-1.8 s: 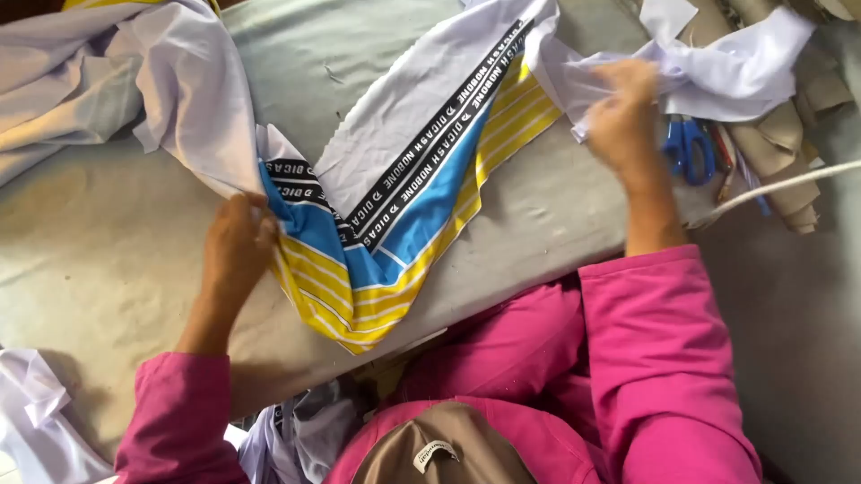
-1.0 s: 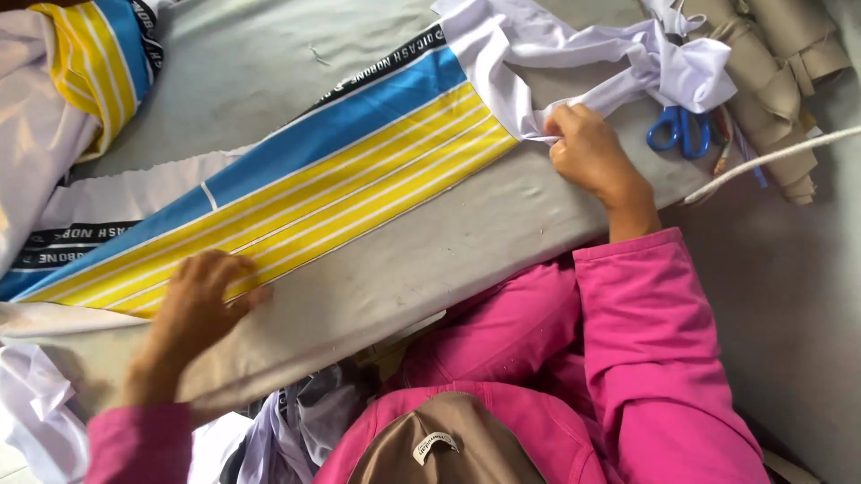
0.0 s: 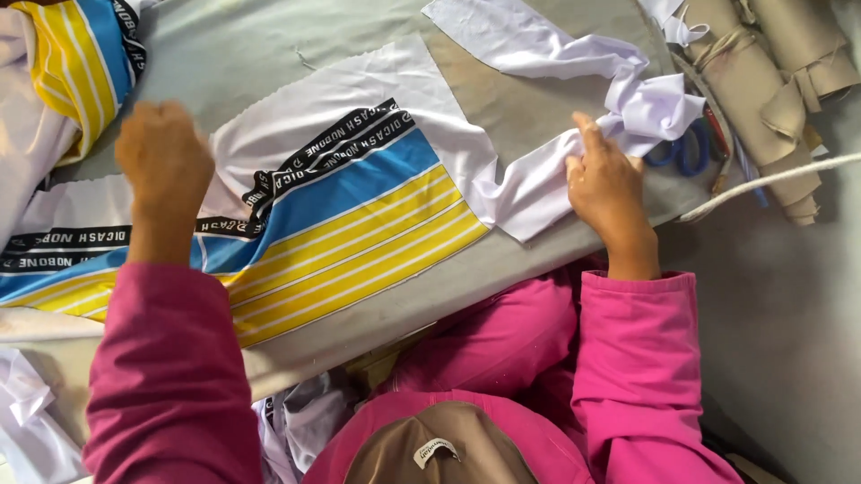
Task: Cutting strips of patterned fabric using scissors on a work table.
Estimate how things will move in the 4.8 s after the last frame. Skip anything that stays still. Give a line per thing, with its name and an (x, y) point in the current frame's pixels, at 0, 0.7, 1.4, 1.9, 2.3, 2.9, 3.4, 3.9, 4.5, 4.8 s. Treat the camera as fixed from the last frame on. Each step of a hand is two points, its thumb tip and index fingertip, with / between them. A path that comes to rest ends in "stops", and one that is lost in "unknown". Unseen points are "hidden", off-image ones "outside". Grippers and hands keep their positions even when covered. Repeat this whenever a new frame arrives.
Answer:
white fabric with yellow, blue and black printed stripes: (289, 215) (261, 224) (299, 198) (297, 202) stops
blue-handled scissors: (678, 141) (678, 141) (678, 141) (678, 141) (694, 128) (710, 161) (578, 255) (550, 243) (548, 230) (550, 229)
left hand: (185, 130)/(176, 130) (384, 42)/(390, 35) (428, 104)/(425, 104) (386, 92)/(355, 59) (412, 123)/(393, 84) (396, 111)/(371, 74) (358, 105)/(334, 71) stops
right hand: (571, 161)/(573, 125) (586, 157)/(595, 156) (462, 185)/(473, 134) (517, 157)/(520, 126) (682, 142)/(703, 118) (720, 190)/(700, 184) (612, 295)/(591, 298) (578, 267)/(566, 284) (566, 260)/(573, 270) (569, 260)/(592, 263)

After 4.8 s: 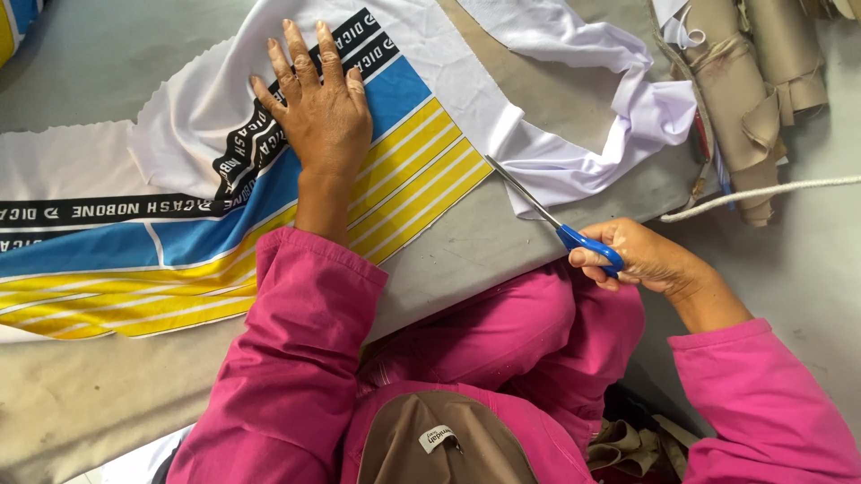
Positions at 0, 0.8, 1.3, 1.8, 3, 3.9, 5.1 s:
blue-handled scissors: (561, 230) (543, 220) (538, 216) (528, 208) (497, 179) (477, 155) (442, 121)
right hand: (570, 259)/(592, 264) (553, 247)/(558, 255) (547, 245)/(562, 251) (535, 235)/(552, 244) (504, 207)/(518, 220) (484, 178)/(501, 193) (450, 144)/(468, 161)

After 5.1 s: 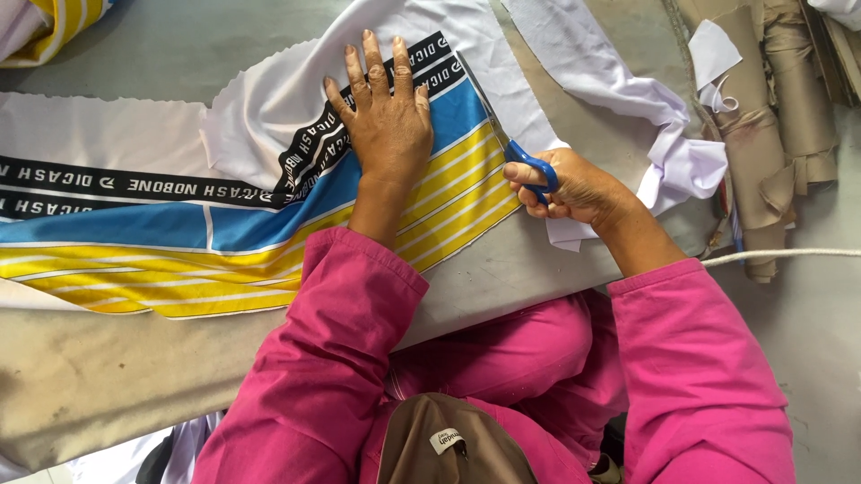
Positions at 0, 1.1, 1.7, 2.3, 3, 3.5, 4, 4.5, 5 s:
white fabric with yellow, blue and black printed stripes: (320, 196) (320, 196) (338, 184) (250, 218) (277, 235) (296, 231) (611, 47) (546, 46) outside
blue-handled scissors: (511, 148) (535, 127) (743, 163) (711, 139) stops
left hand: (422, 88)/(397, 39) (426, 85)/(400, 37) (494, 218)/(491, 220) (65, 236)/(73, 229) (2, 129)/outside outside outside (38, 37)/outside (184, 9)/outside
right hand: (506, 169)/(518, 187) (523, 144)/(531, 161) (735, 191)/(727, 200) (671, 163)/(681, 153) (532, 180)/(607, 133) (605, 189)/(617, 166) (800, 256)/(799, 231) (663, 230)/(695, 186) (534, 196)/(534, 183)

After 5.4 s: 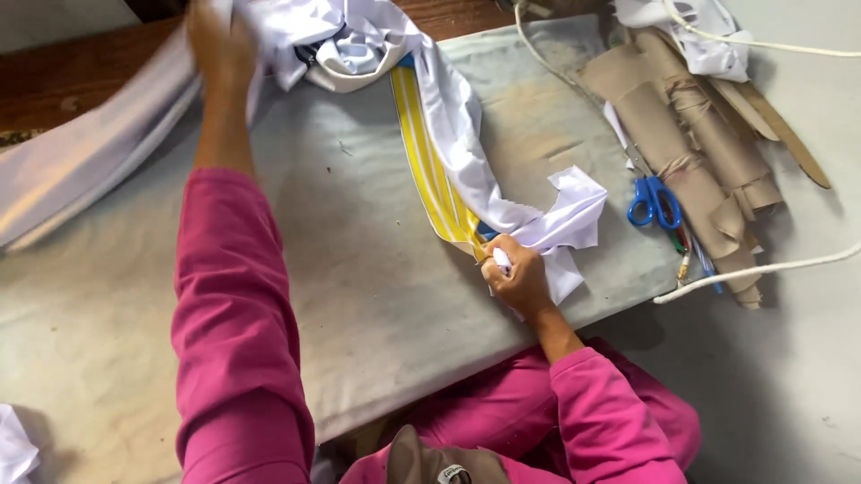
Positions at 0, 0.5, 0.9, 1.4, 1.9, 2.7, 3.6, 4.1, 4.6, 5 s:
white fabric with yellow, blue and black printed stripes: (417, 87) (414, 111) (437, 137) (448, 170) (343, 250) (355, 101) (379, 201) (363, 241) (368, 213) (373, 236)
left hand: (232, 29)/(210, 26) (282, 172)/(254, 118) unknown
right hand: (493, 263)/(491, 260) (494, 258)/(494, 254) (493, 256)/(496, 254) (589, 207)/(584, 203) (498, 256)/(503, 245) (649, 97)/(664, 112) (524, 249)/(514, 234) (452, 270)/(449, 254) (466, 176)/(470, 163) (425, 320)/(426, 269)

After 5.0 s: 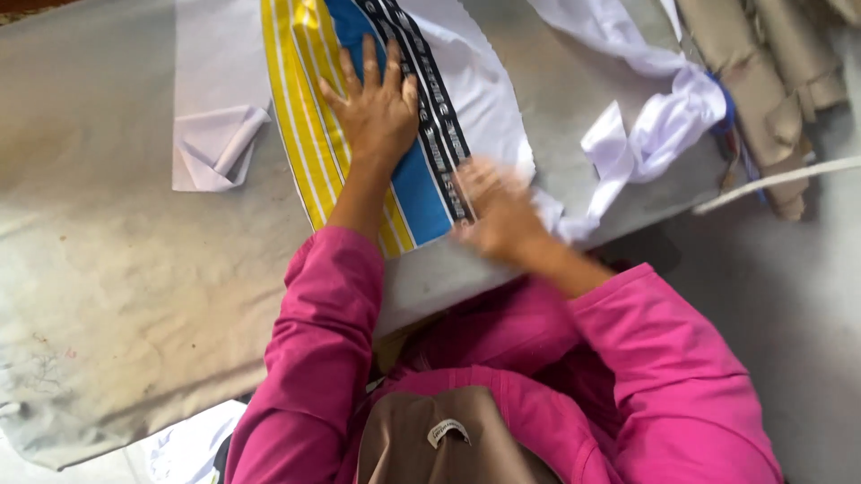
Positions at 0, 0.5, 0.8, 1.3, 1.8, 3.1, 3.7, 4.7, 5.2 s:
white fabric with yellow, blue and black printed stripes: (397, 134) (391, 117) (394, 131) stops
blue-handled scissors: (724, 102) (724, 102) (724, 102) (728, 86) (793, 118) (547, 269) (537, 271) (525, 259) (513, 242)
left hand: (414, 79)/(392, 41) (502, 196)/(485, 140) (532, 234)/(521, 173) (544, 261)/(546, 207) (477, 176)/(472, 130) (447, 173)/(434, 130) (471, 196)/(444, 145) (471, 201)/(448, 150) (469, 203)/(447, 151)
right hand: (453, 230)/(453, 175) (629, 161)/(612, 170) (721, 114)/(717, 112) (707, 112)/(708, 106) (770, 132)/(749, 129) (548, 313)/(564, 327) (542, 311)/(548, 326) (531, 299)/(540, 310) (522, 273)/(525, 291)

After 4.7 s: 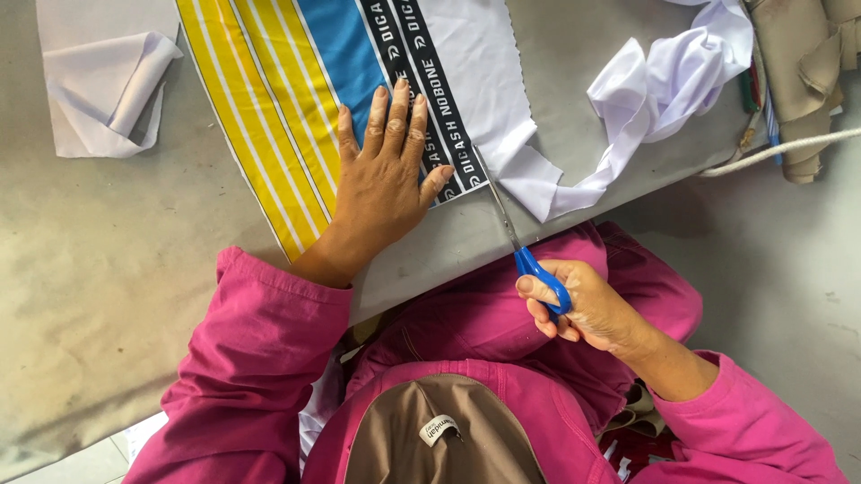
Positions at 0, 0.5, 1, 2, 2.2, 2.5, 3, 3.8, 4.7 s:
blue-handled scissors: (521, 251) (512, 232) (515, 236) (501, 216) (494, 194) (490, 182) (489, 186) (480, 152) (468, 126)
right hand: (521, 283)/(530, 296) (513, 256)/(514, 275) (510, 267)/(521, 280) (492, 238)/(502, 257) (494, 212)/(495, 240) (485, 200)/(486, 227) (476, 206)/(487, 229) (467, 170)/(477, 199) (456, 144)/(467, 175)

